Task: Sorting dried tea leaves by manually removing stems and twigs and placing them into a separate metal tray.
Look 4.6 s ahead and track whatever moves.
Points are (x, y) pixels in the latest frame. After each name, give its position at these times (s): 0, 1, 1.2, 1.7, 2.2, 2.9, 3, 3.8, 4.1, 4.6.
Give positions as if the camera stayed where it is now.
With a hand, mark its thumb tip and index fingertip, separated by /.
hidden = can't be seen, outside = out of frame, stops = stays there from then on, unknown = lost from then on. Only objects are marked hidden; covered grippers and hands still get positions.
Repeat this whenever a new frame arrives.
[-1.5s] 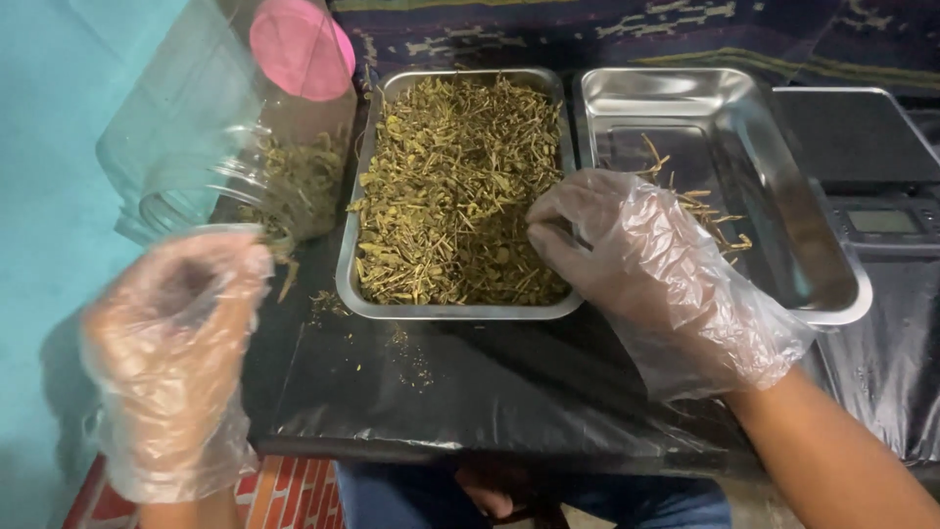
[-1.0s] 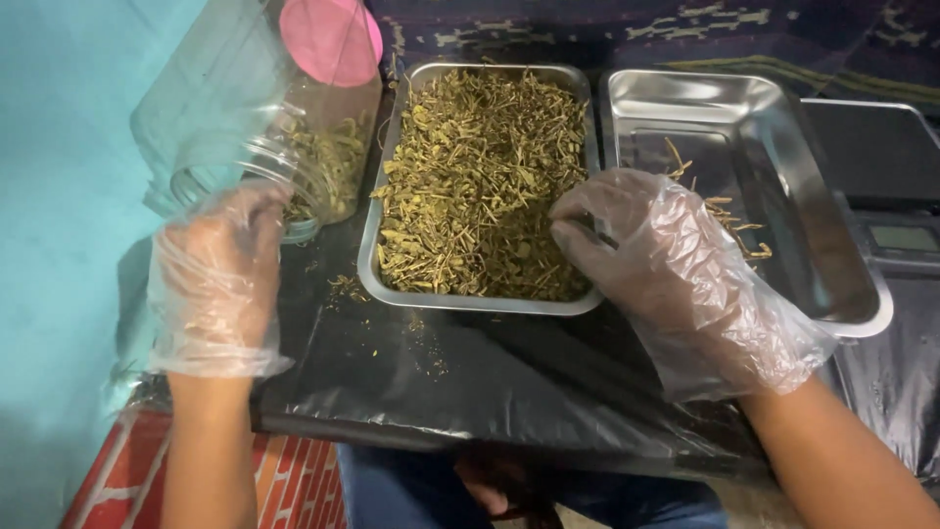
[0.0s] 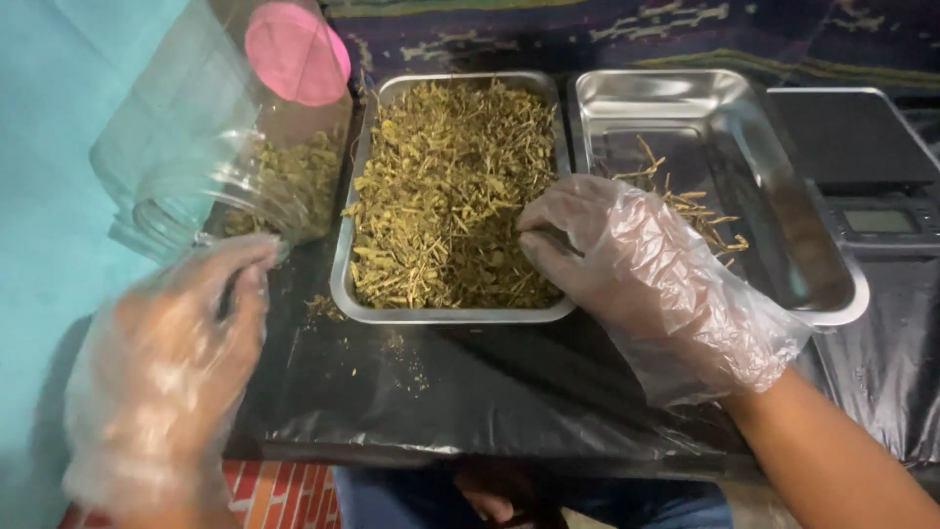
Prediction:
left hand: (252, 270)/(279, 247) (451, 158)/(479, 146) (426, 147)/(440, 135) (408, 139)/(410, 129) (416, 142)/(412, 134) (277, 392)/(258, 206) (262, 297)/(251, 249) (344, 271)/(339, 266) (450, 162)/(457, 152) (427, 180)/(429, 208)
right hand: (528, 242)/(529, 224) (534, 217)/(527, 201) (509, 211)/(489, 180) (485, 189)/(470, 156) (529, 179)/(536, 184) (518, 155)/(521, 153) (512, 169)/(507, 163) (502, 212)/(501, 195) (512, 202)/(506, 188) (486, 187)/(471, 156)

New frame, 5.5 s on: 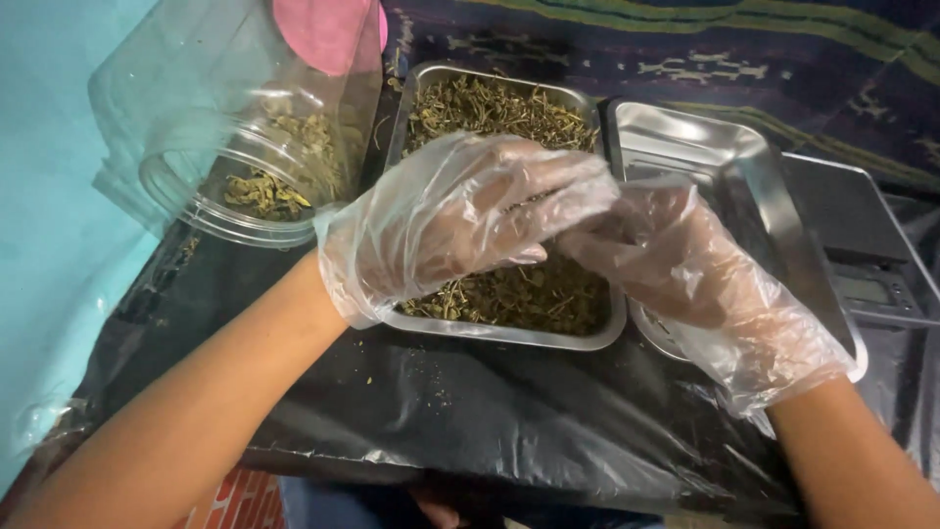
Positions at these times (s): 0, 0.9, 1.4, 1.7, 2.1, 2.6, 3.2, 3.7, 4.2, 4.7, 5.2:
left hand: (555, 216)/(594, 184) (529, 212)/(539, 203) (491, 199)/(506, 190) (422, 215)/(435, 207) (430, 238)/(443, 230) (419, 242)/(430, 233) (413, 233)/(425, 227) (416, 210)/(431, 210) (500, 170)/(542, 172) (514, 182)/(566, 188) (511, 199)/(545, 191)
right hand: (661, 217)/(616, 227) (619, 208)/(639, 228) (556, 227)/(552, 231) (657, 201)/(650, 196) (555, 247)/(584, 266) (616, 237)/(620, 250) (657, 229)/(664, 255) (547, 210)/(557, 209) (560, 228)/(559, 226) (565, 224)/(565, 239) (555, 235)/(560, 223)

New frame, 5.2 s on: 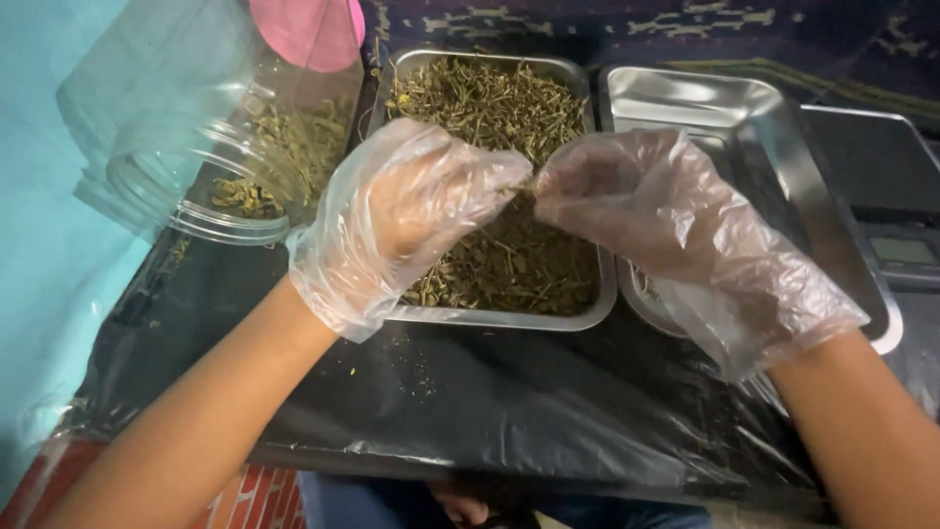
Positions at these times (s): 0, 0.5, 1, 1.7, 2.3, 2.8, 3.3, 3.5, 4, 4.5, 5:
dried tea leaf sprig: (517, 188) (490, 191) (244, 203) hidden hidden hidden hidden hidden hidden hidden hidden
left hand: (487, 172)/(518, 160) (414, 193)/(487, 163) (225, 212)/(247, 252) (501, 154)/(490, 139) (479, 134)/(464, 168) (405, 173)/(399, 195) (416, 209)/(409, 230) (422, 212)/(414, 233) (442, 201)/(430, 223) (438, 191)/(426, 214) (413, 200)/(402, 223)
right hand: (546, 210)/(550, 198) (569, 168)/(562, 159) (568, 177)/(558, 164) (559, 178)/(559, 164) (506, 234)/(498, 209) (753, 185)/(748, 196) (575, 140)/(570, 148) (585, 130)/(577, 144) (585, 164)/(586, 168) (602, 163)/(598, 160) (551, 164)/(541, 160)

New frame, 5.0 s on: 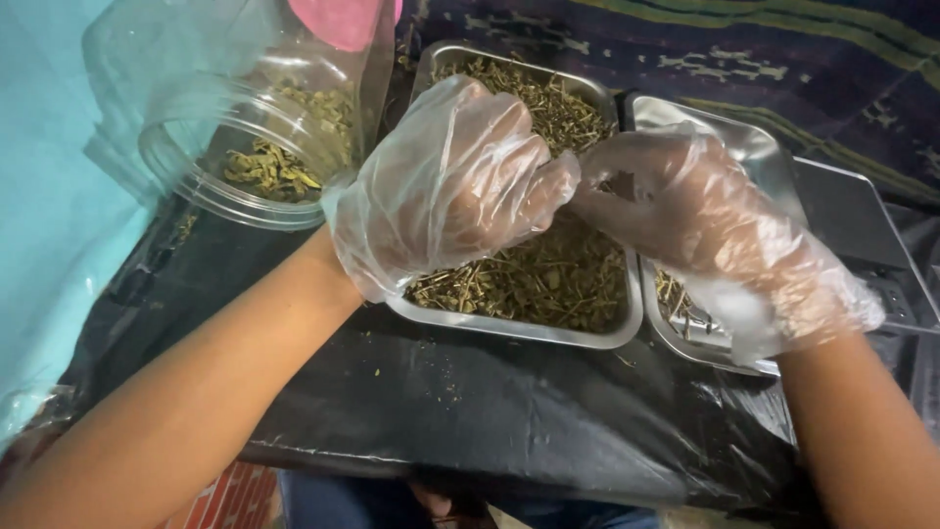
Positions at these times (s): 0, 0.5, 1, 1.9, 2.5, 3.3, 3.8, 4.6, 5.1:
left hand: (419, 206)/(402, 228) (430, 214)/(411, 236) (435, 202)/(413, 224) (436, 198)/(413, 221) (451, 205)/(423, 228) (559, 176)/(483, 224) (427, 214)/(404, 193) (303, 219)/(314, 227) (589, 286)/(592, 259)
right hand: (575, 192)/(564, 186) (655, 201)/(644, 207) (639, 212)/(636, 210) (605, 194)/(596, 192) (616, 217)/(598, 218) (611, 218)/(610, 230) (579, 261)/(583, 258) (608, 245)/(602, 264) (614, 267)/(613, 271)

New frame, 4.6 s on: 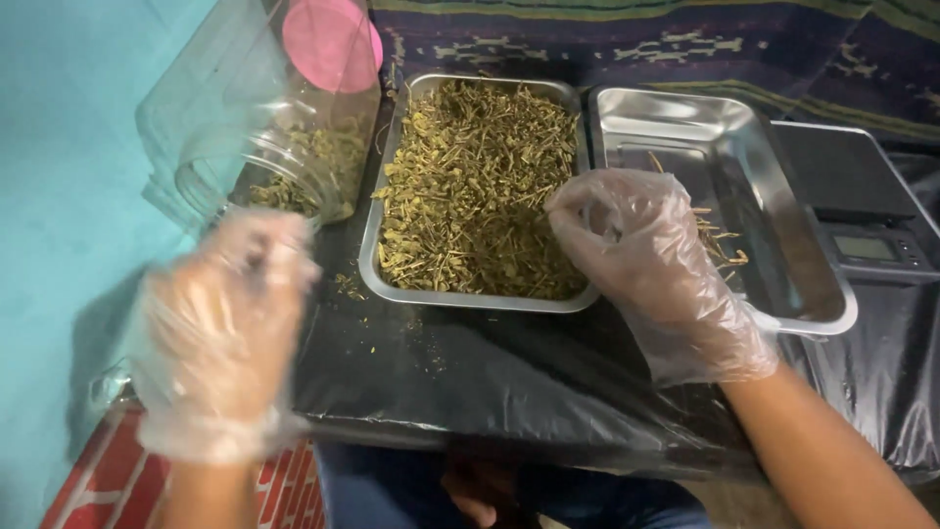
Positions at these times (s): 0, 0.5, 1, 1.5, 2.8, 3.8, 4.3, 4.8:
left hand: (296, 214)/(309, 222) (526, 242)/(525, 219) (273, 195)/(266, 216) (290, 217)/(312, 225) (530, 202)/(513, 208) (269, 186)/(253, 221) (323, 209)/(330, 201) (538, 226)/(555, 201)
right hand: (551, 211)/(546, 227) (546, 224)/(547, 228) (550, 214)/(543, 209) (549, 247)/(555, 244) (552, 217)/(547, 210) (545, 212)/(540, 206) (542, 230)/(540, 230) (551, 223)/(551, 223)

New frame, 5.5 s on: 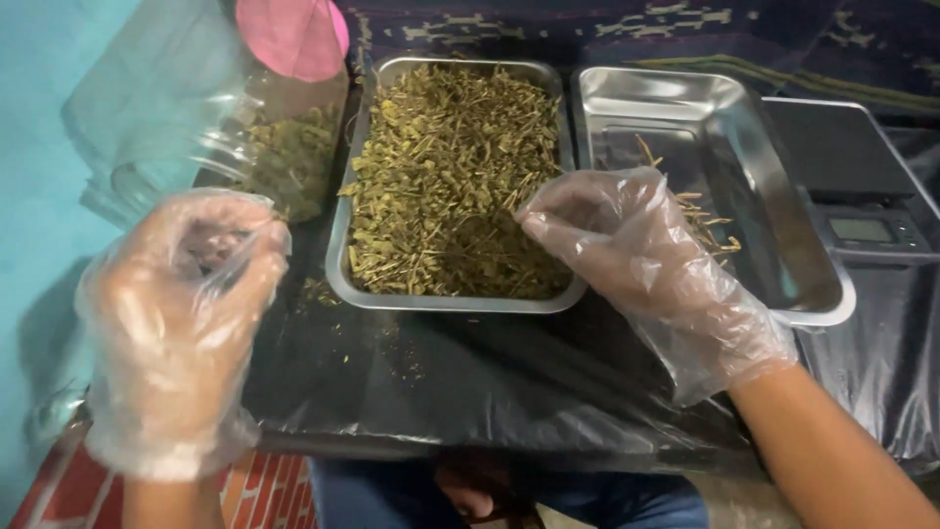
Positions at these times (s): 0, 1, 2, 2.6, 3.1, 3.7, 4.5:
left hand: (262, 209)/(254, 210) (342, 48)/(379, 35) (306, 162)/(327, 150) (365, 176)/(391, 171) (371, 185)/(395, 182) (432, 159)/(461, 148) (420, 154)/(442, 149)
right hand: (525, 223)/(520, 220) (536, 211)/(535, 170) (454, 224)/(448, 161) (480, 120)/(452, 105) (545, 151)/(556, 159) (678, 155)/(655, 135) outside

